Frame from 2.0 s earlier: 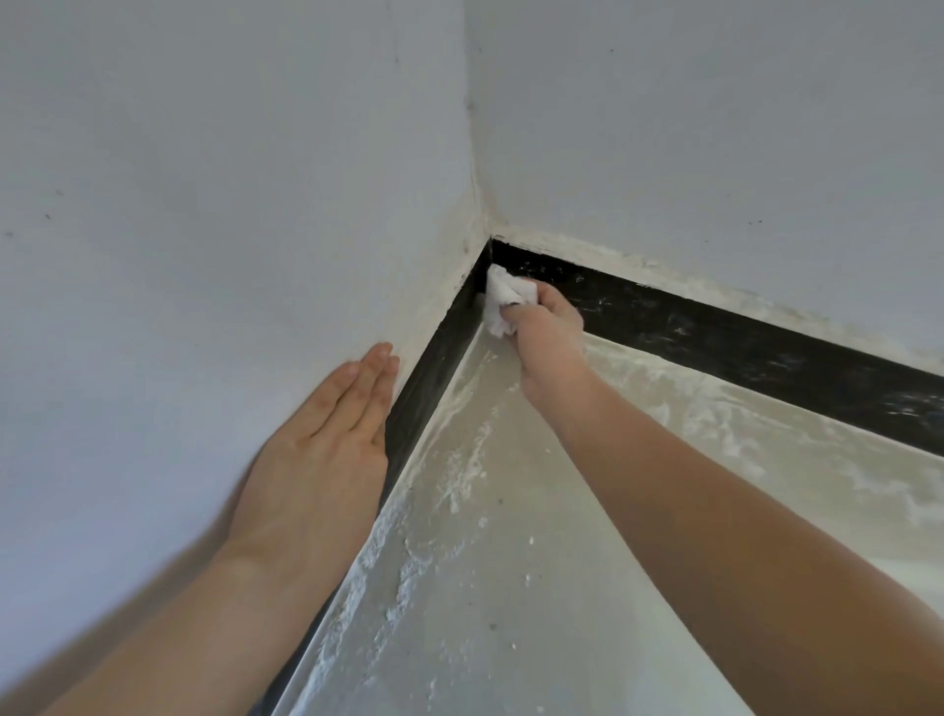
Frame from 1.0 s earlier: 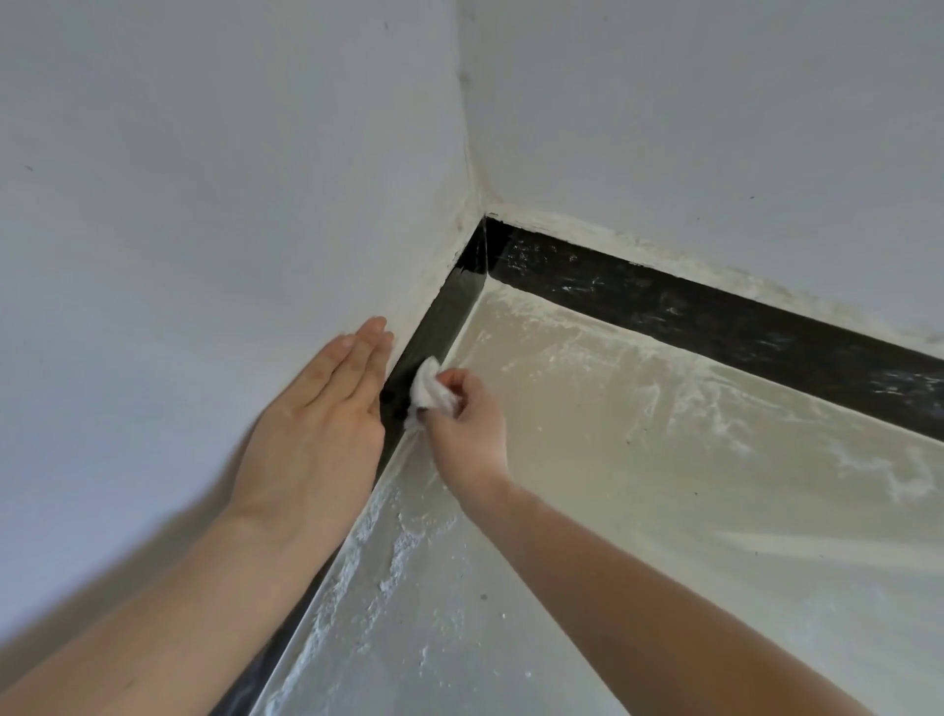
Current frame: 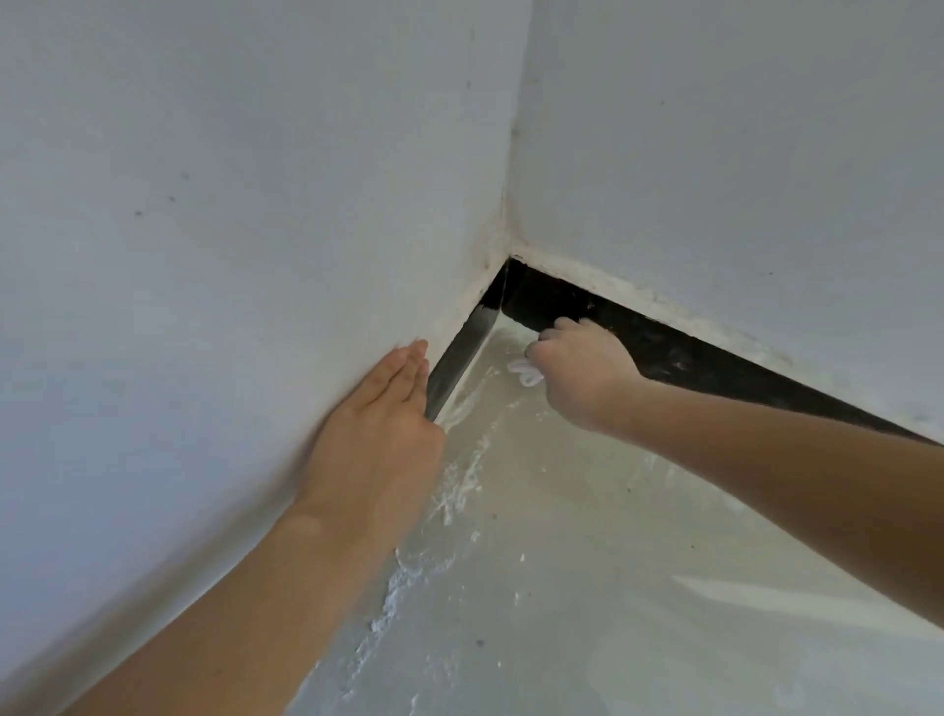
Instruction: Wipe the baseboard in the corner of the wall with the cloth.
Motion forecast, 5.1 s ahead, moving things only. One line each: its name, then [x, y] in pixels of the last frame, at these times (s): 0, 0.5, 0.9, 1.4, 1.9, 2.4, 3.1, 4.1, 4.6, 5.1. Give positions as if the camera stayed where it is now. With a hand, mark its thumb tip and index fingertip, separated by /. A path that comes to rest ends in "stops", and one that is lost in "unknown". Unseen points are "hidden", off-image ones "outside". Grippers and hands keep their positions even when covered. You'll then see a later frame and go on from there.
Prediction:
white cloth: [527, 371] [489, 348] [525, 240] [560, 282] [518, 299] [641, 355] [715, 372] [752, 404] outside outside
left hand: [423, 420]/[418, 400] [385, 459]/[386, 459] [416, 440]/[409, 409] [419, 454]/[417, 374] [421, 458]/[417, 389] [447, 449]/[459, 358] [444, 449]/[452, 356] [480, 451]/[459, 347] [778, 494]/[821, 400] [798, 467]/[809, 363]
right hand: [547, 371]/[537, 373] [491, 347]/[481, 345] [541, 305]/[525, 305] [580, 338]/[572, 337] [546, 359]/[537, 360] [650, 404]/[631, 390] [735, 420]/[700, 399] [732, 460]/[712, 450] outside outside

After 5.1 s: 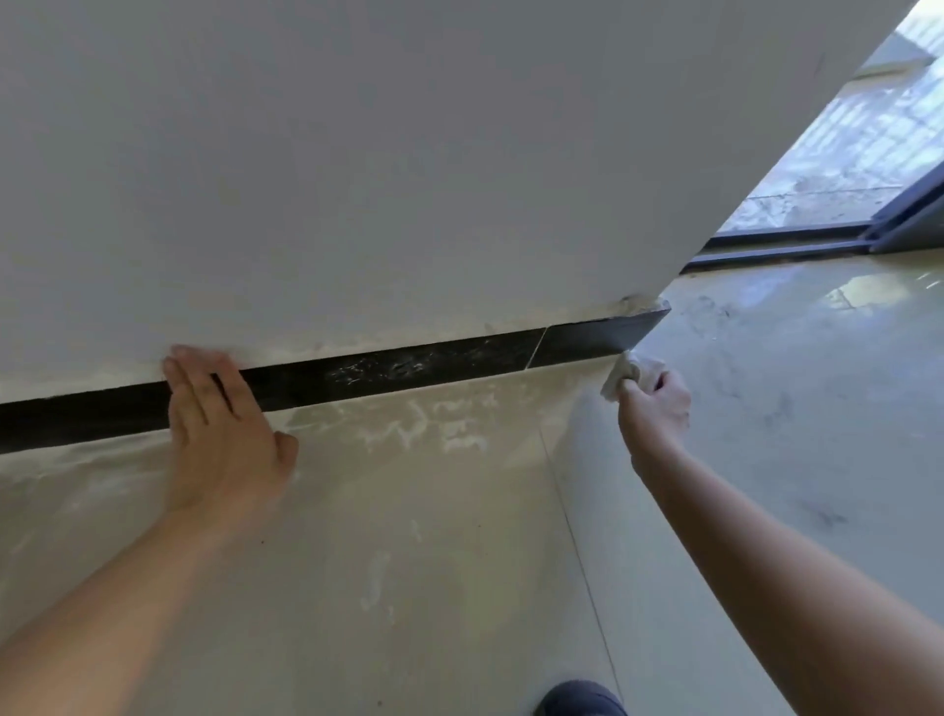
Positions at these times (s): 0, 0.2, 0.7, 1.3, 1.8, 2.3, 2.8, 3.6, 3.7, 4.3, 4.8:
white cloth: [630, 373] [649, 349] [543, 363] [537, 347] [593, 362] [455, 379] [506, 349] [431, 359] [403, 364] [382, 403] [319, 396]
left hand: [278, 431]/[204, 357] [285, 427]/[212, 361] [282, 419]/[213, 351] [311, 422]/[213, 347] [298, 419]/[212, 347] [299, 420]/[215, 342] [231, 445]/[151, 371] [228, 434]/[146, 357] [228, 432]/[142, 356] [218, 431]/[143, 355] [152, 447]/[138, 360]
right hand: [629, 378]/[634, 381] [643, 366]/[659, 355] [529, 379]/[540, 367] [524, 365]/[536, 355] [574, 372]/[591, 365] [441, 386]/[454, 373] [487, 357]/[506, 348] [418, 365]/[431, 360] [390, 370]/[399, 367] [372, 412]/[382, 400] [308, 407]/[319, 404]

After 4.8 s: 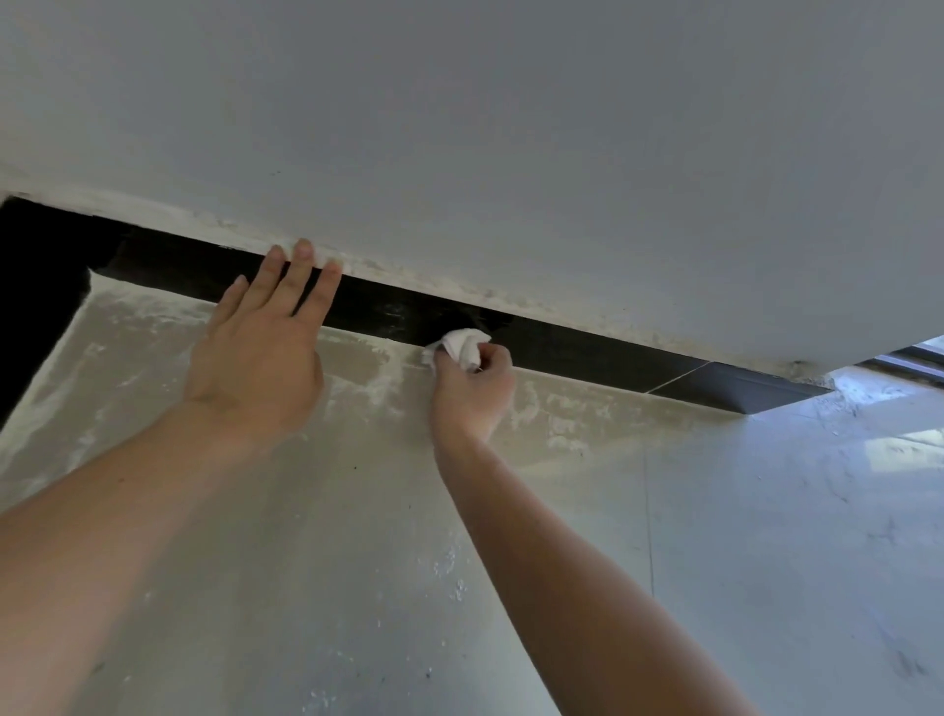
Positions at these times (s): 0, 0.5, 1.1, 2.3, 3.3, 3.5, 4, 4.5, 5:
white cloth: [462, 347] [428, 326] [382, 346] [417, 406] [421, 385] [422, 333] [431, 417] [356, 358] hidden
left hand: [304, 336]/[328, 244] [298, 340]/[321, 242] [299, 337]/[320, 240] [244, 338]/[239, 235] [256, 338]/[244, 234] [260, 337]/[249, 235] [297, 397]/[308, 323] [54, 502]/[117, 373] unknown
right hand: [446, 353]/[459, 355] [446, 347]/[440, 320] [419, 369]/[395, 346] [436, 411]/[405, 406] [451, 390]/[427, 381] [450, 356]/[430, 347] [456, 424]/[421, 415] [392, 407]/[336, 404] unknown

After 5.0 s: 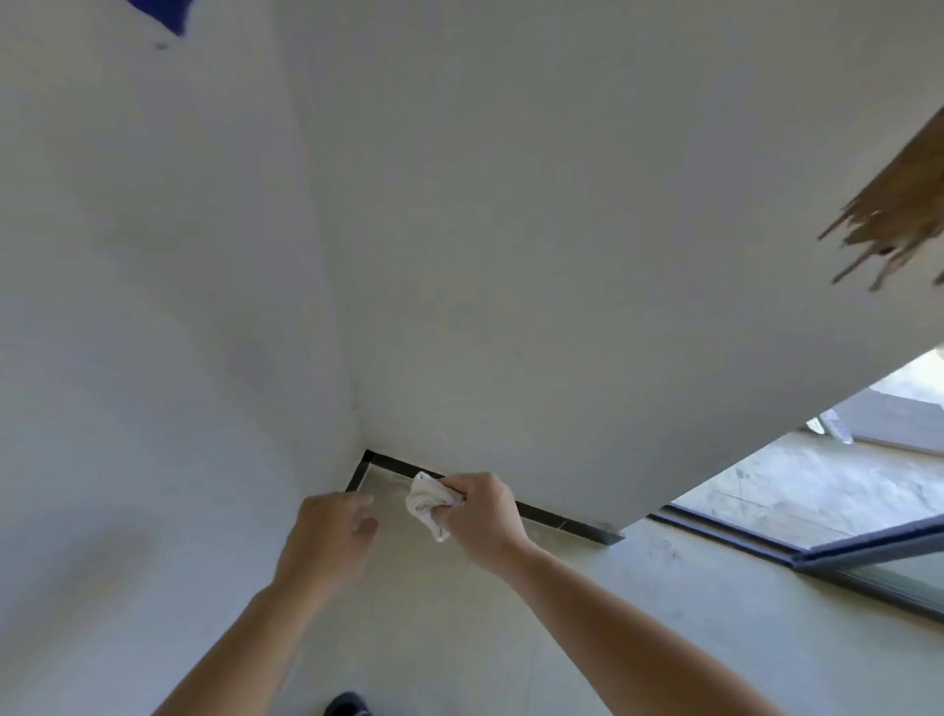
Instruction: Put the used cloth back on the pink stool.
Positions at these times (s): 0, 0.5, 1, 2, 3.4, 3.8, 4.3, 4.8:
white cloth: [429, 502] outside hidden hidden hidden hidden hidden hidden
left hand: [368, 515]/[372, 489] outside unknown
right hand: [445, 516]/[437, 522] outside unknown

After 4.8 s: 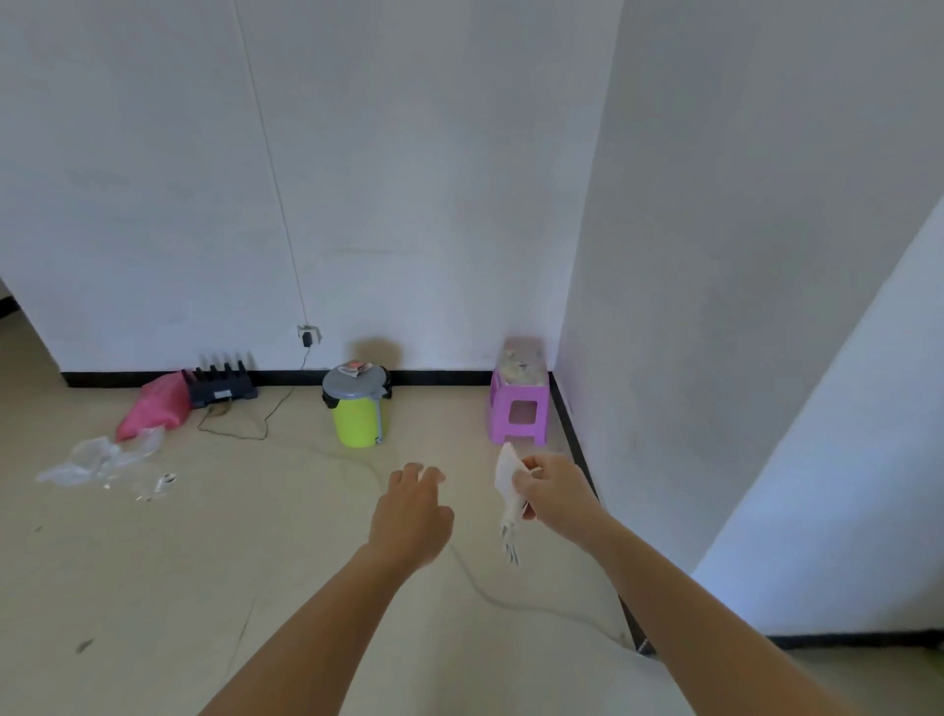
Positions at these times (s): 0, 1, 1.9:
white cloth: [510, 495] [542, 313] [526, 373]
left hand: [439, 503]/[442, 470] [515, 322]/[513, 318] [510, 375]/[509, 365]
right hand: [520, 474]/[515, 487] [546, 310]/[545, 318] [535, 368]/[534, 371]

